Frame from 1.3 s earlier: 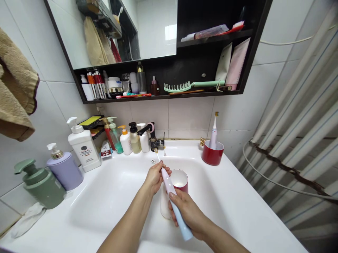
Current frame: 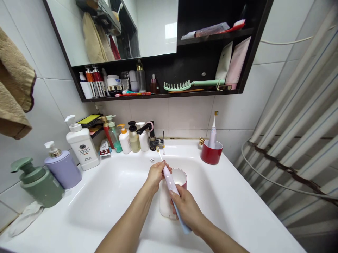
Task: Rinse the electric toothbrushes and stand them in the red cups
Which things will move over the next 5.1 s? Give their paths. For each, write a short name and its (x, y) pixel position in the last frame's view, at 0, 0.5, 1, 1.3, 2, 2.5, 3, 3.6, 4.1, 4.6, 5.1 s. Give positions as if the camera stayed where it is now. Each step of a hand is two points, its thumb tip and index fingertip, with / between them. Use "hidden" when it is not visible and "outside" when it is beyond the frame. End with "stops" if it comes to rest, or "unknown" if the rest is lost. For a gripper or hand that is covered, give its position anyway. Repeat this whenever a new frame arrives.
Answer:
pink and blue electric toothbrush: (175, 197) (175, 195) (174, 196) (177, 173) (185, 153) (188, 133) (191, 134) stops
Hello Kitty electric toothbrush: (213, 138) (213, 138) (213, 138) (213, 138) (213, 138) (213, 138) (213, 138) (213, 138) (213, 138) (208, 163) (187, 164)
red cup with gold handle: (180, 180) (180, 180) (180, 180) (180, 180) (187, 173) (191, 149) (188, 147) stops
red cup with gold handle: (211, 153) (211, 153) (211, 153) (211, 153) (211, 153) (211, 153) (211, 153) (211, 153) (214, 153) (204, 181) (199, 186)
white brush head with yellowish bristles: (160, 154) (159, 153) (161, 152) (180, 133) (187, 131) (191, 115) (195, 116) stops
white brush head with worn bristles: (215, 117) (215, 117) (215, 117) (215, 117) (215, 117) (215, 117) (215, 117) (215, 117) (215, 117) (206, 132) (174, 135)
left hand: (166, 161)/(167, 166) (165, 161)/(166, 164) (167, 161)/(168, 165) (167, 161)/(169, 162) (184, 172)/(185, 170) (190, 148)/(192, 146) (183, 140)/(174, 129) (179, 129)/(196, 147) (182, 157)/(189, 176) (200, 164)/(190, 156) (188, 160)/(187, 158)
right hand: (170, 191)/(169, 194) (170, 188)/(170, 193) (170, 189)/(168, 193) (175, 166)/(173, 169) (182, 152)/(182, 157) (187, 136)/(187, 135) (195, 134)/(197, 126) (221, 133)/(206, 148) (214, 150)/(215, 149) (200, 182)/(202, 178) (190, 190)/(191, 188)

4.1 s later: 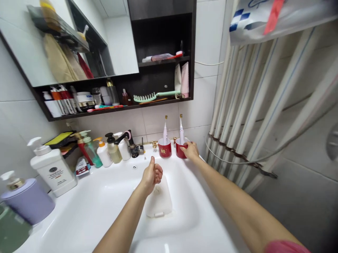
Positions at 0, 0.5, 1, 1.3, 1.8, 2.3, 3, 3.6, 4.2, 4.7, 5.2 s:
Hello Kitty electric toothbrush: (182, 136) (178, 158) (163, 164) (150, 166) (162, 206) (162, 199) (164, 203) (162, 204) (160, 202) (152, 199) (140, 193)
red cup with gold handle: (182, 149) (173, 173) (167, 178) (168, 179) (160, 181) stops
white brush head with worn bristles: (181, 119) (174, 134) (151, 140) (132, 137) (162, 157) (167, 153) (169, 154) (171, 155) (170, 155) (167, 153) (147, 154)
left hand: (154, 157)/(161, 172) (169, 160)/(163, 156) (162, 159)/(161, 158) (143, 160)/(149, 157) (161, 182)/(166, 184) (161, 181)/(168, 190) (164, 183)/(171, 192) (161, 181)/(171, 193) (162, 182)/(167, 192) (152, 177)/(159, 186) (138, 176)/(145, 182)
right hand: (181, 146)/(182, 146) (172, 175)/(174, 172) (166, 185)/(167, 183) (169, 187)/(168, 178) (162, 166)/(159, 170) (166, 162)/(165, 165) (168, 163)/(167, 166) (168, 162)/(168, 166) (167, 163)/(166, 166) (167, 159)/(166, 161) (147, 155)/(149, 155)

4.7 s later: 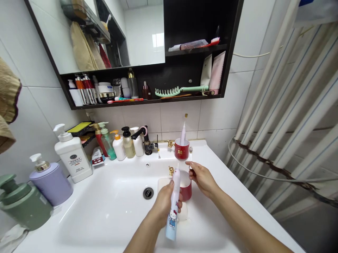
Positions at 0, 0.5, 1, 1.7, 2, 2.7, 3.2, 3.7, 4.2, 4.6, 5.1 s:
Hello Kitty electric toothbrush: (174, 204) (159, 195) (158, 195) (169, 207) (171, 207) (171, 207) (169, 207) (169, 207) (171, 199) (172, 199) (159, 177)
white brush head with bright yellow bristles: (159, 154) (159, 154) (167, 155) (184, 159) (184, 158) (182, 155) (182, 154) (182, 154) (186, 150) (183, 150) (144, 139)
white brush head with worn bristles: (191, 155) (162, 152) stops
left hand: (173, 179)/(180, 191) (155, 175)/(163, 182) (154, 173)/(162, 180) (172, 185)/(177, 196) (173, 185)/(178, 197) (171, 183)/(180, 196) (169, 183)/(179, 195) (170, 184)/(178, 194) (171, 185)/(178, 195) (171, 186)/(178, 196) (150, 164)/(154, 162)
right hand: (190, 161)/(188, 163) (162, 153)/(163, 153) (154, 154)/(156, 152) (179, 162)/(182, 167) (180, 162)/(184, 168) (177, 161)/(176, 169) (179, 160)/(175, 170) (177, 161)/(174, 170) (182, 159)/(177, 165) (180, 160)/(175, 167) (161, 191)/(156, 183)

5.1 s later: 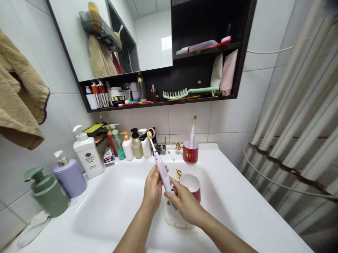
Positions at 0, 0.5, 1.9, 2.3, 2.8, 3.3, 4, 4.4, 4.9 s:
Hello Kitty electric toothbrush: (165, 179) (160, 187) (188, 204) (187, 204) (181, 193) (178, 188) (191, 173) (197, 172) (219, 146)
red cup with gold handle: (190, 189) (190, 189) (190, 189) (190, 189) (190, 189) (190, 189) (193, 197) (197, 194) (216, 162)
white brush head with bright yellow bristles: (152, 141) (139, 151) (203, 151) (201, 153) (190, 150) (178, 146) (189, 144) (195, 146) (224, 122)
left hand: (156, 166)/(160, 163) (147, 157)/(150, 158) (186, 182)/(197, 193) (197, 204)/(194, 198) (191, 196)/(187, 192) (183, 189)/(183, 179) (188, 196)/(192, 190) (193, 195)/(196, 194) (214, 163)/(217, 163)
right hand: (167, 193)/(162, 185) (165, 198)/(162, 199) (194, 161)/(190, 166) (192, 162)/(190, 168) (189, 163)/(184, 167) (177, 182)/(174, 173) (189, 174)/(186, 168) (195, 173)/(192, 170) (216, 146)/(215, 147)

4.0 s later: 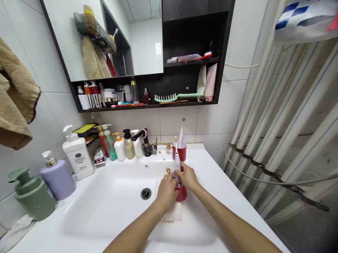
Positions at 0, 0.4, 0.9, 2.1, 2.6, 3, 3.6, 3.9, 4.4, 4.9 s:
pink and blue electric toothbrush: (181, 139) (181, 139) (181, 139) (175, 168) (173, 166) (168, 183) (173, 194) (173, 194) (172, 196) (172, 196)
Hello Kitty electric toothbrush: (178, 169) (183, 169) (202, 145) (194, 140) stops
red cup with gold handle: (180, 152) (180, 152) (180, 152) (173, 185) (169, 185) (167, 178) stops
red cup with gold handle: (180, 191) (183, 188) (200, 160) (195, 152) stops
white brush head with yellowish bristles: (183, 123) (183, 123) (183, 123) (176, 145) (177, 139) (168, 143) (180, 151) (181, 151) (182, 153) (182, 154)
white brush head with bright yellow bristles: (176, 143) (181, 145) (204, 125) (192, 123) stops
left hand: (175, 191)/(179, 186) (179, 190)/(183, 189) (198, 160)/(201, 160) (170, 188)/(173, 189) (162, 185)/(169, 181) (165, 174)/(173, 181) (170, 181)/(177, 190) (171, 181)/(177, 191) stops
right hand: (177, 171)/(175, 166) (182, 170)/(180, 167) (200, 146)/(200, 146) (171, 164)/(172, 166) (170, 160)/(172, 161) (169, 160)/(165, 167) (177, 158)/(175, 162) (178, 158)/(177, 162) stops

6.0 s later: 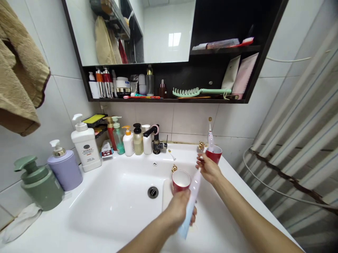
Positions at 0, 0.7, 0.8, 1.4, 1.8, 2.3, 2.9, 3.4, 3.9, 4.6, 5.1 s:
pink and blue electric toothbrush: (190, 204) (178, 190) (177, 189) (189, 198) (198, 206) (197, 206) (195, 206) (194, 206) (194, 205) (171, 199) (168, 204)
white brush head with yellowish bristles: (204, 153) (174, 151) (174, 151) (204, 154) (213, 159) (212, 159) (208, 158) (208, 158) (210, 157) (156, 151) (159, 152)
left hand: (187, 186)/(194, 201) (173, 175)/(180, 186) (172, 174)/(180, 184) (185, 185)/(191, 198) (196, 195)/(201, 208) (195, 193)/(200, 207) (194, 192)/(198, 207) (194, 195)/(196, 207) (192, 190)/(199, 202) (162, 165)/(166, 164) (162, 165)/(167, 167)
right hand: (198, 152)/(196, 156) (178, 146)/(178, 146) (176, 146)/(175, 145) (198, 155)/(196, 158) (208, 161)/(209, 167) (208, 162)/(209, 167) (204, 163)/(202, 172) (203, 164)/(200, 173) (207, 162)/(199, 170) (170, 199)/(165, 184) (168, 198)/(161, 192)

